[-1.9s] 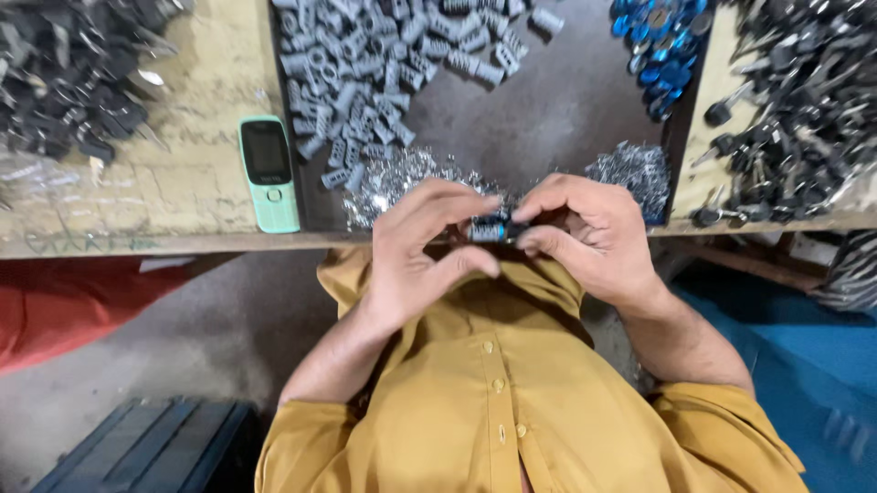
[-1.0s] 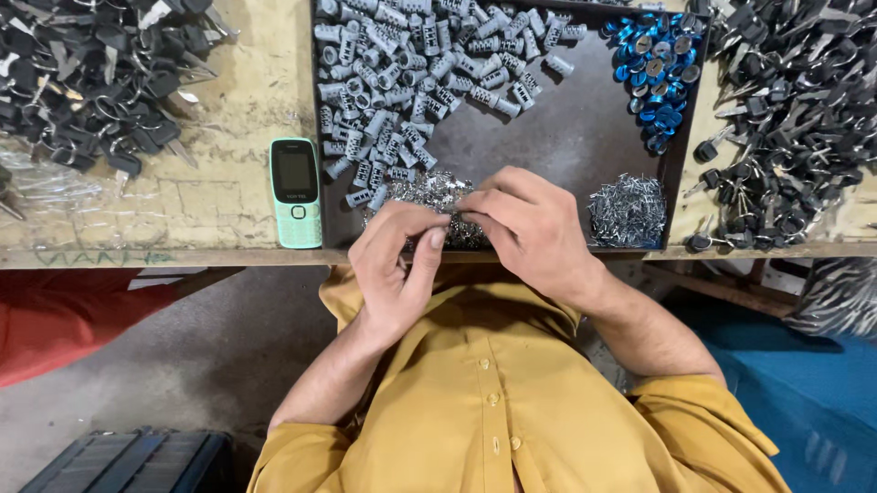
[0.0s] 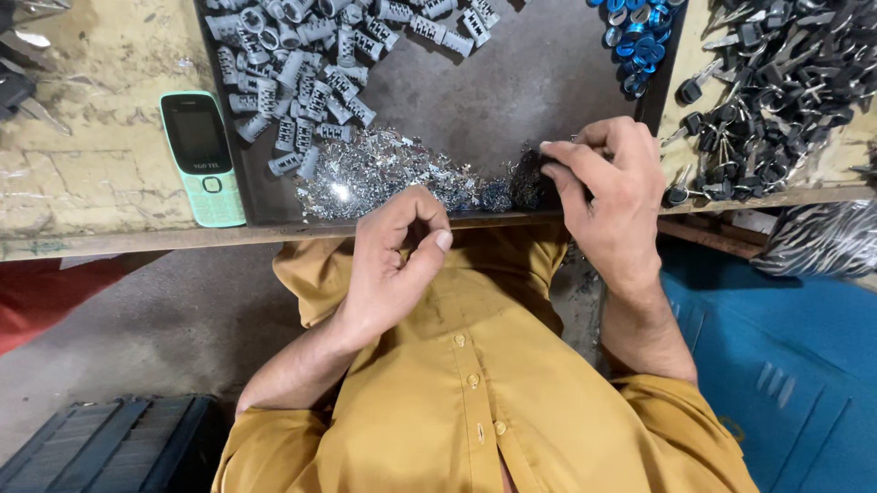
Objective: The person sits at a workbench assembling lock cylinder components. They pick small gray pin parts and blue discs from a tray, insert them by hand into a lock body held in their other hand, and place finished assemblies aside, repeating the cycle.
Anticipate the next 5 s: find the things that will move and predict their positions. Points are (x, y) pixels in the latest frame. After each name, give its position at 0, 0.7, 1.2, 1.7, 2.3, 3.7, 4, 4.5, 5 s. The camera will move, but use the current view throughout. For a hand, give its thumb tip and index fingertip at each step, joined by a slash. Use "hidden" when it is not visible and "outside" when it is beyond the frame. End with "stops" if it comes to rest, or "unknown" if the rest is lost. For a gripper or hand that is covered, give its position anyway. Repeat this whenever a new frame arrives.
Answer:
left hand: (448, 237)/(435, 237) (442, 224)/(437, 221) (473, 234)/(469, 233) (474, 227)/(471, 227) (515, 206)/(511, 204) (486, 231)/(480, 240) (457, 227)/(460, 237) (439, 230)/(443, 237) (431, 224)/(430, 226)
right hand: (559, 170)/(562, 151) (481, 203)/(483, 198) (491, 226)/(495, 220) (514, 208)/(523, 179) (639, 153)/(646, 140) (524, 222)/(526, 218) (474, 233)/(486, 233) (456, 230)/(466, 232) (446, 230)/(462, 215)

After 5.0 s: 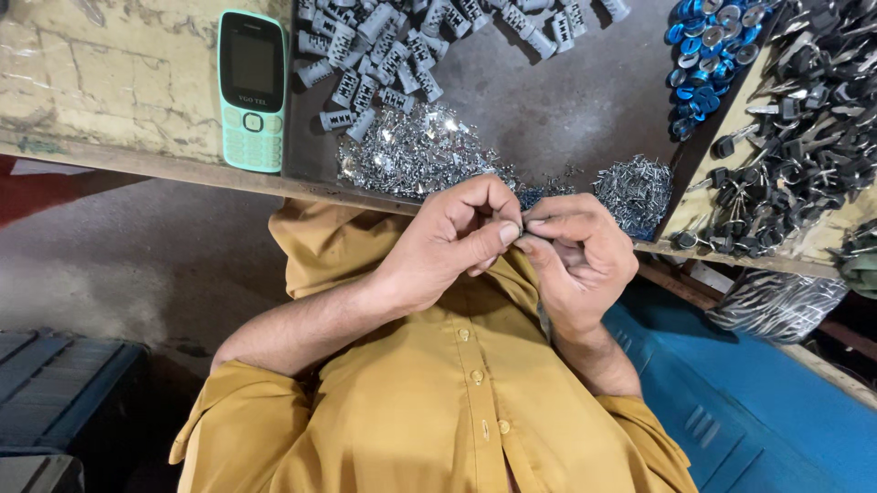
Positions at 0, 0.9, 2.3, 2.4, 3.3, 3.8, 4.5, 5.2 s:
gray slotted lock cylinder: hidden hidden (546, 227) (545, 223) (519, 200) (504, 186) (547, 220) (529, 225)
blue disc cap: hidden hidden hidden hidden hidden (633, 72) (558, 214) (540, 224)
left hand: (513, 229)/(509, 230) (406, 194)/(400, 197) (530, 224)/(512, 217) (535, 221)/(513, 217) (519, 176)/(516, 171) (511, 183)/(512, 174) (546, 236)/(543, 225) (540, 228)/(535, 199)
right hand: (519, 237)/(539, 226) (464, 59)/(454, 15) (545, 219)/(559, 204) (546, 216)/(558, 202) (718, 45)/(732, 15) (638, 90)/(647, 75) (561, 227)/(569, 199) (543, 249)/(551, 215)

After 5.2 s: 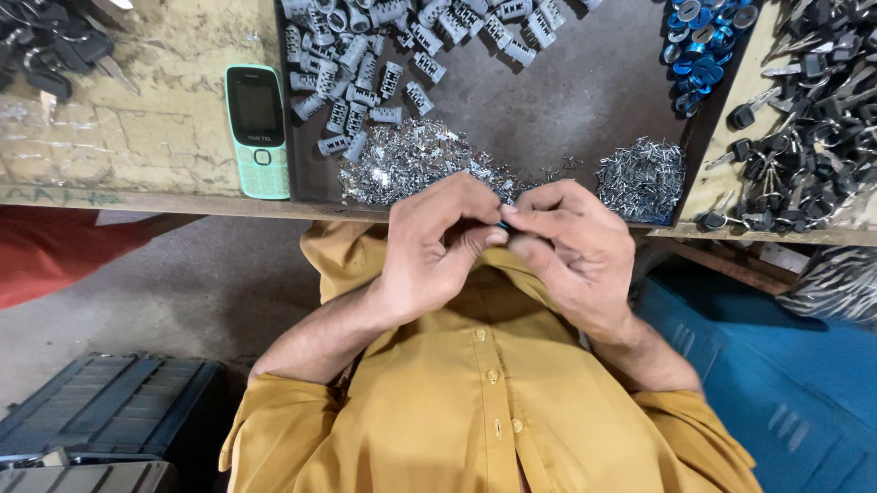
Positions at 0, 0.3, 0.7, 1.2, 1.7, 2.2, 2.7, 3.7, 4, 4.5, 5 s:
gray slotted lock cylinder: (493, 227) (514, 216) (538, 202) (541, 204) (552, 212) (520, 214) (490, 217) hidden hidden hidden hidden
blue disc cap: (504, 225) (524, 216) (547, 206) (549, 207) (562, 213) (531, 215) (501, 217) hidden hidden hidden hidden
black-headed key: hidden hidden hidden hidden (640, 221) (552, 238) (520, 218) hidden hidden hidden hidden
left hand: (504, 229)/(491, 202) (534, 233)/(543, 199) (544, 215)/(547, 194) (543, 208)/(554, 195) (564, 222)/(564, 200) (521, 221)/(540, 200) (498, 231)/(501, 194) (390, 188)/(381, 174) (397, 193)/(385, 181) (423, 204)/(410, 201) (490, 247)/(483, 239)
right hand: (514, 249)/(515, 215) (513, 239)/(536, 211) (797, 127)/(819, 108) (761, 131)/(801, 90) (660, 222)/(671, 206) (564, 230)/(578, 222) (525, 216)/(521, 203) (428, 169)/(410, 152) (429, 170)/(420, 154) (453, 182)/(450, 172) (497, 247)/(512, 236)

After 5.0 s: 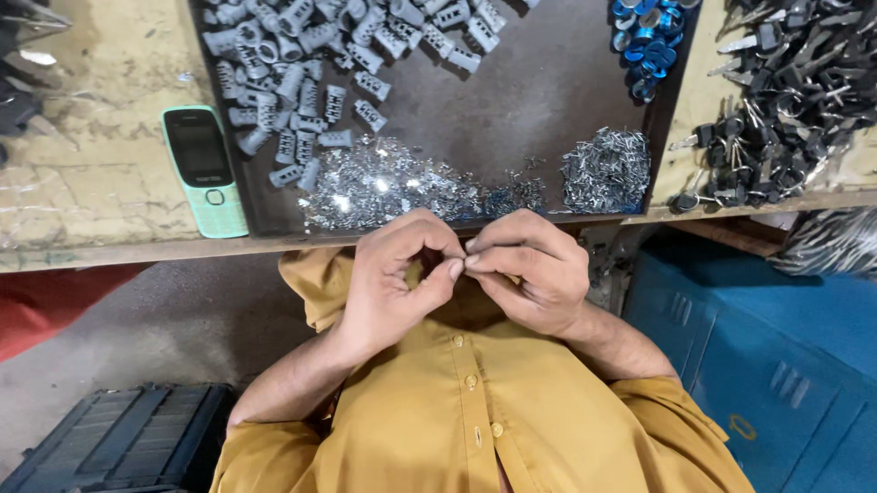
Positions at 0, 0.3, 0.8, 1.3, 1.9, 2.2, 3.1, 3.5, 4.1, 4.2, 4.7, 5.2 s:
left hand: (455, 267)/(447, 259) (454, 236)/(447, 237) (457, 234)/(447, 234) (498, 236)/(492, 238) (494, 232)/(489, 235) (496, 221)/(491, 224) (531, 243)/(526, 247) (517, 238)/(519, 245) (501, 247)/(498, 246) (498, 242)/(492, 244) (430, 212)/(425, 216) (373, 210)/(366, 213)
right hand: (462, 266)/(474, 255) (546, 175)/(555, 158) (567, 148)/(574, 148) (509, 231)/(523, 224) (512, 230)/(519, 217) (563, 186)/(569, 163) (611, 222)/(620, 221) (528, 246)/(549, 245) (511, 248)/(523, 250) (510, 241)/(525, 241) (504, 90)/(532, 34) (361, 60)/(340, 32)

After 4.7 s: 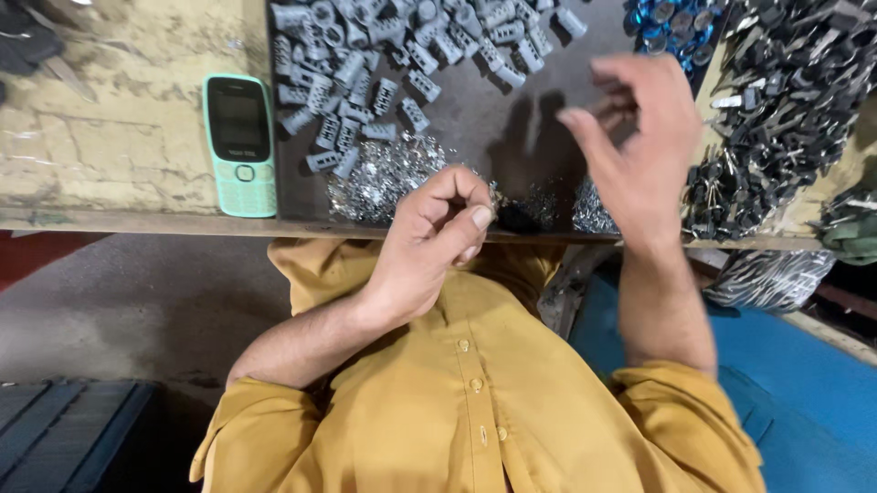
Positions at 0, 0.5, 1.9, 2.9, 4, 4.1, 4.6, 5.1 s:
gray slotted lock cylinder: hidden (446, 56) (532, 261) hidden (528, 250) (527, 251) (513, 250) (522, 243)
left hand: (488, 215)/(483, 218) (440, 207)/(432, 209) (531, 256)/(506, 254) (491, 218)/(490, 208) (526, 262)/(522, 252) (525, 262)/(521, 255) (523, 254)/(512, 246) (521, 249)/(527, 231)
right hand: (563, 114)/(600, 72) (446, 67)/(440, 40) (538, 247)/(549, 243) (601, 137)/(607, 133) (538, 254)/(542, 232) (537, 255)/(540, 238) (517, 279)/(526, 241) (536, 257)/(548, 232)

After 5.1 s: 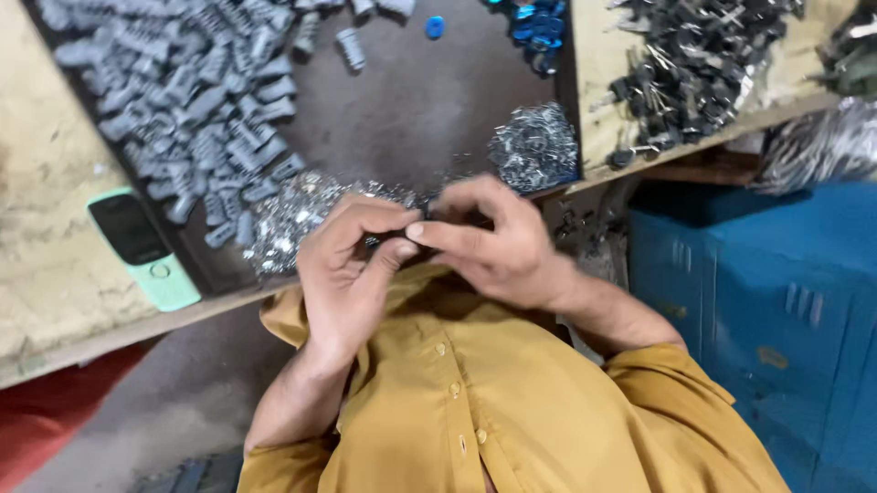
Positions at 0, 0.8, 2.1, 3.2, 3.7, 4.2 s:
gray slotted lock cylinder: (409, 236) (423, 218) (333, 248) (409, 276) (437, 125) (464, 121)
blue disc cap: (422, 232) (434, 216) (362, 238) (423, 269) (453, 190) (481, 115)
black-headed key: hidden (558, 188) (443, 230) hidden hidden (508, 99)
left hand: (414, 241)/(410, 222) (428, 222)/(433, 203) (365, 247)/(359, 226) (410, 278)/(399, 258) (386, 213)/(352, 182) (356, 176)/(350, 163)
right hand: (450, 239)/(431, 215) (574, 179)/(572, 160) (440, 223)/(421, 205) (434, 268)/(410, 232) (451, 143)/(444, 101) unknown

